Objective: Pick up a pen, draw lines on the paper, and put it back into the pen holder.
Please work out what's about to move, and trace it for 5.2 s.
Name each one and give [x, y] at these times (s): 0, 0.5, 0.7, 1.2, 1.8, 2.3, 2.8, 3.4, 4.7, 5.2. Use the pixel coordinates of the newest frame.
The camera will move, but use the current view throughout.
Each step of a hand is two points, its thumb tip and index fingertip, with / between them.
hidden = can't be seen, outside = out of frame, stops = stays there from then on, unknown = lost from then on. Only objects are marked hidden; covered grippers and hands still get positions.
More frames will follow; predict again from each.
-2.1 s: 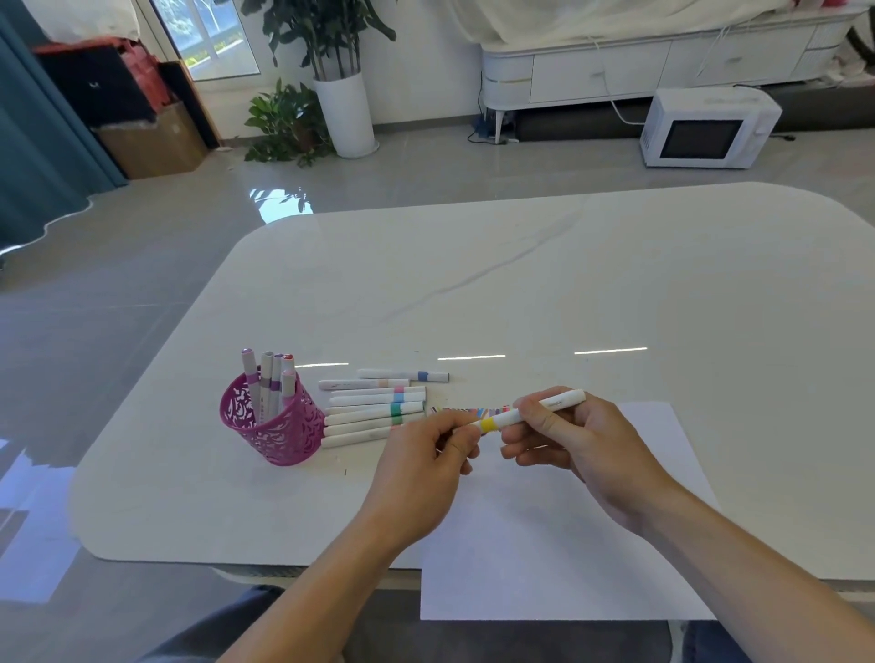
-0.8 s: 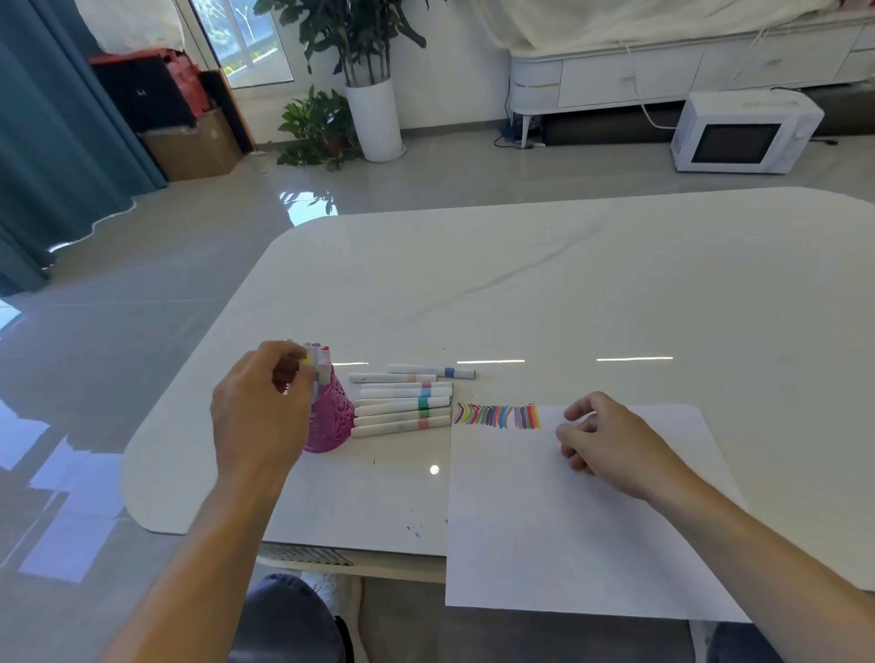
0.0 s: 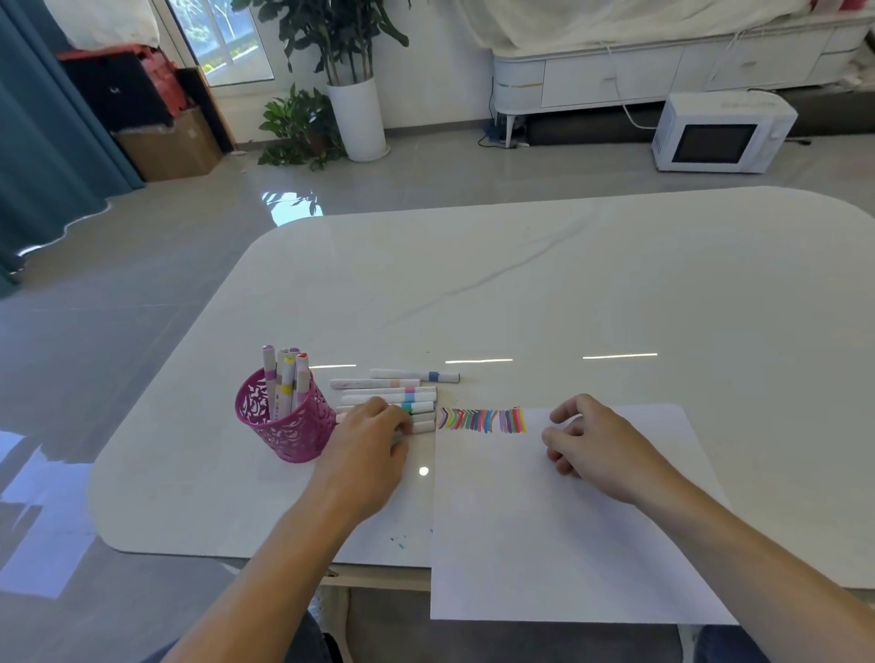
white marker with pink band: [414, 428] [419, 439] [422, 421] [516, 423] [534, 442] [560, 419] [563, 418] [576, 405] [571, 413] [568, 413]
left hand: [404, 432]/[412, 420] [413, 432]/[414, 423] [415, 417]/[419, 417] [500, 396]/[509, 364] [494, 446]/[512, 454] [487, 431]/[499, 426] [500, 452]/[511, 441] [500, 453]/[510, 444] [498, 448]/[511, 437] [498, 448]/[511, 437]
right hand: [547, 435]/[553, 426] [548, 434]/[552, 424] [548, 433]/[551, 424] [512, 421]/[510, 421] [520, 442]/[556, 456] [539, 415]/[583, 449] [575, 399]/[543, 395] [548, 403]/[555, 403] [542, 411]/[564, 418] [542, 411]/[564, 417]

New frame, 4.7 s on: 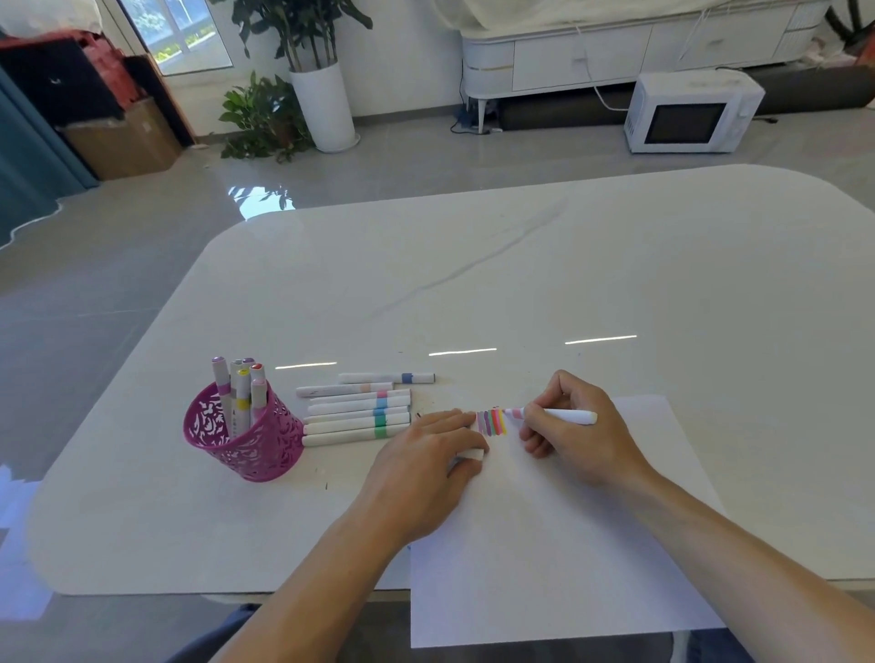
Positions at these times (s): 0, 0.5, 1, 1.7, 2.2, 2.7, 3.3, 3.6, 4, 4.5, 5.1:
white marker with pink band: [552, 414] [549, 415] [553, 417] [561, 420] [557, 381] [539, 377] [516, 394] [519, 397] [365, 355] [213, 359] [244, 386]
left hand: [477, 455]/[491, 441] [477, 455]/[491, 441] [478, 455]/[489, 440] [477, 455]/[491, 441] [472, 430]/[481, 413] [458, 417]/[478, 409] [460, 414]/[479, 414] [461, 418]/[481, 421] [333, 361]/[339, 350] [211, 351]/[207, 335] [261, 376]/[242, 362]
right hand: [523, 411]/[545, 418] [523, 411]/[546, 417] [519, 415]/[549, 422] [531, 424]/[559, 425] [529, 377]/[534, 382] [535, 364]/[529, 383] [516, 379]/[511, 396] [516, 384]/[509, 400] [537, 369]/[533, 380] [528, 398]/[530, 406] [534, 408]/[533, 410]

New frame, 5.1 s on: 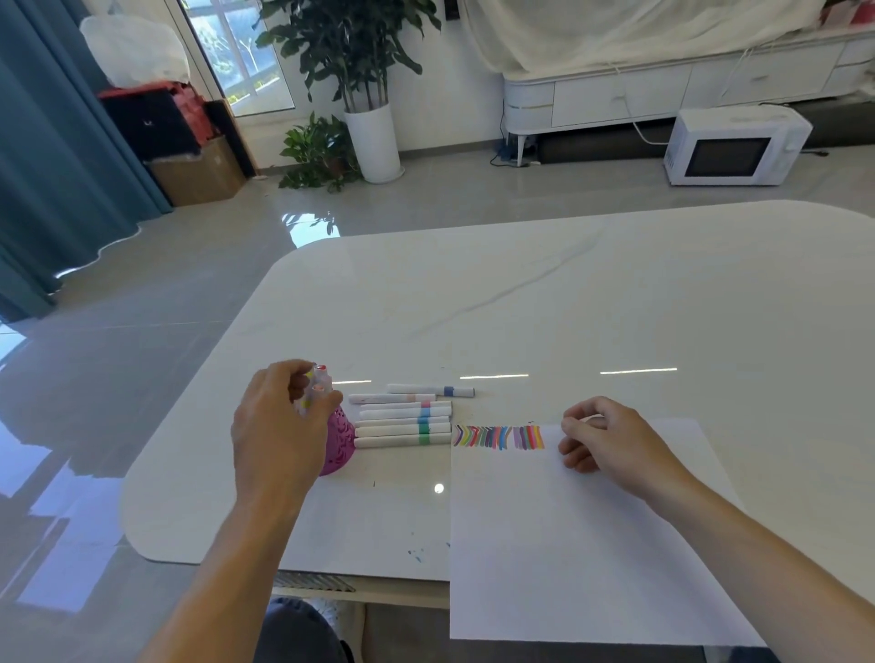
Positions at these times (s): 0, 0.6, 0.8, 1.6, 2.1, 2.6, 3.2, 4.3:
white marker with pink band: [313, 387] [316, 405] stops
white marker with light green band: [403, 440] [431, 438] [437, 446] [433, 456] [489, 402] [559, 422] [558, 455] [585, 428]
left hand: [330, 378]/[314, 366] [425, 443]/[428, 426] [429, 442]/[430, 432] [428, 448]/[434, 441] [484, 403]/[502, 361] [538, 422]/[545, 414] [533, 454]/[540, 461] [507, 441]/[509, 449]
right hand: [567, 424]/[567, 426] [575, 423]/[573, 424] [573, 427]/[572, 428] [569, 429]/[569, 431] [542, 424]/[538, 420] [555, 434]/[553, 446] [540, 459]/[593, 476] [563, 425]/[609, 456]

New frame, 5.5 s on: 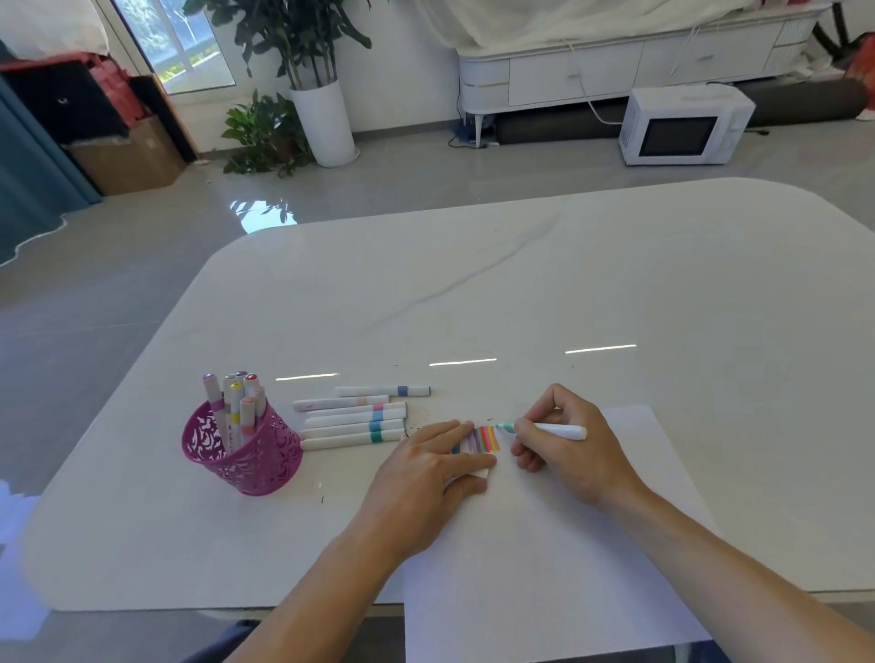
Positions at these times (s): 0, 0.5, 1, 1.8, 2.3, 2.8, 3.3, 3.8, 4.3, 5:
white marker with light green band: [544, 429] [544, 432] [548, 435] [559, 406] [543, 387] [510, 406] [508, 413] [369, 415] [214, 366] [234, 401]
left hand: [486, 477]/[499, 454] [487, 473]/[500, 448] [486, 474]/[498, 450] [482, 458]/[495, 433] [464, 438]/[478, 429] [458, 429]/[478, 440] [454, 431]/[473, 437] [359, 384]/[362, 374] [209, 369]/[205, 347] [237, 389]/[243, 380]
right hand: [519, 425]/[534, 429] [519, 430]/[539, 434] [521, 436]/[542, 435] [531, 406]/[541, 403] [538, 377]/[530, 395] [508, 398]/[504, 414] [507, 404]/[499, 419] [526, 405]/[522, 414] [513, 440]/[511, 438] [511, 441]/[510, 438]

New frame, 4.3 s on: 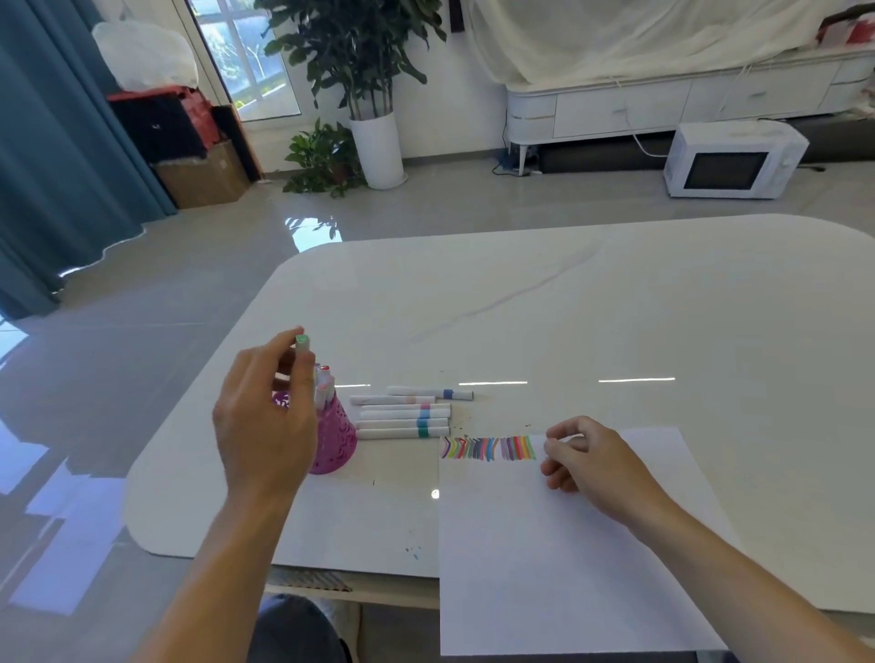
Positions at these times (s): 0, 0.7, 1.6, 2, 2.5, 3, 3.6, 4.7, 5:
white marker with light green band: [302, 354] [309, 387] [323, 398] stops
white marker with teal band: [403, 433] [403, 433] [426, 431] [432, 439] [431, 428] [468, 417] [523, 442] [553, 433] [563, 419]
left hand: [305, 353]/[301, 336] [318, 374]/[321, 369] [409, 433]/[427, 412] [418, 444]/[422, 442] [409, 434]/[419, 427] [462, 409]/[476, 366] [503, 438]/[509, 436] [490, 443]/[495, 437] [503, 466]/[514, 447]
right hand: [550, 444]/[548, 442] [548, 445]/[546, 442] [558, 442]/[557, 440] [558, 442]/[556, 437] [557, 442]/[556, 439] [533, 438]/[534, 436] [513, 450]/[524, 442] [551, 427]/[566, 461] [568, 422]/[533, 400]

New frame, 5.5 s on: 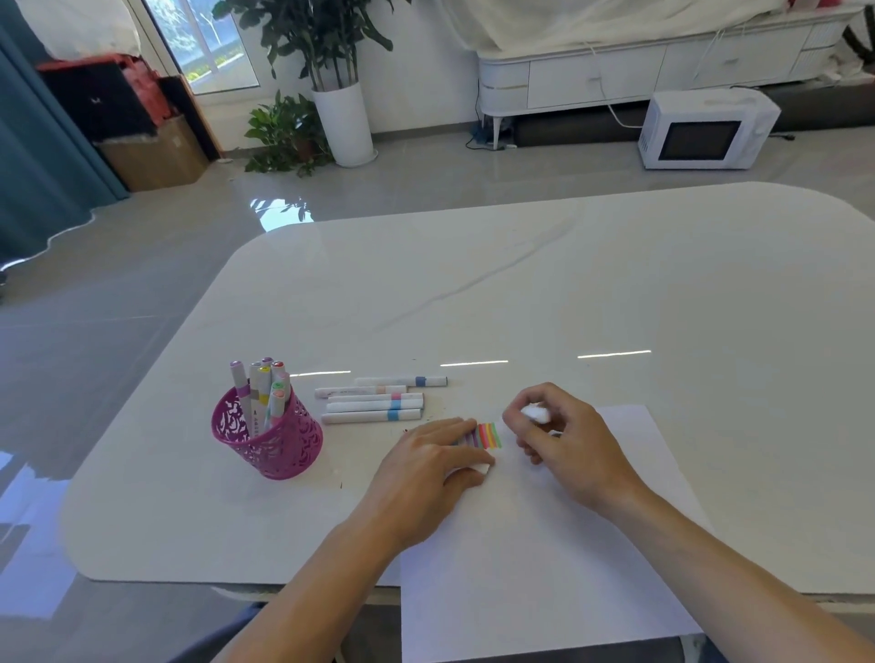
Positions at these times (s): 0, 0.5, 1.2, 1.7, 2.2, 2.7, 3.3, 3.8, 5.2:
white marker with teal band: [533, 413] [547, 426] [542, 429] [545, 429] [550, 432] [556, 407] [540, 391] [515, 407] [248, 344]
left hand: [481, 469]/[495, 454] [481, 466]/[494, 452] [482, 463]/[496, 447] [481, 463]/[496, 446] [481, 466]/[496, 447] [478, 454]/[491, 433] [471, 422]/[485, 413] [463, 424]/[484, 430] [244, 344]/[255, 331]
right hand: [508, 410]/[512, 415] [524, 424]/[533, 428] [521, 427]/[530, 432] [524, 434]/[538, 435] [524, 433]/[543, 440] [533, 407]/[540, 407] [534, 383]/[532, 396] [517, 399]/[515, 408] [526, 434]/[523, 430]

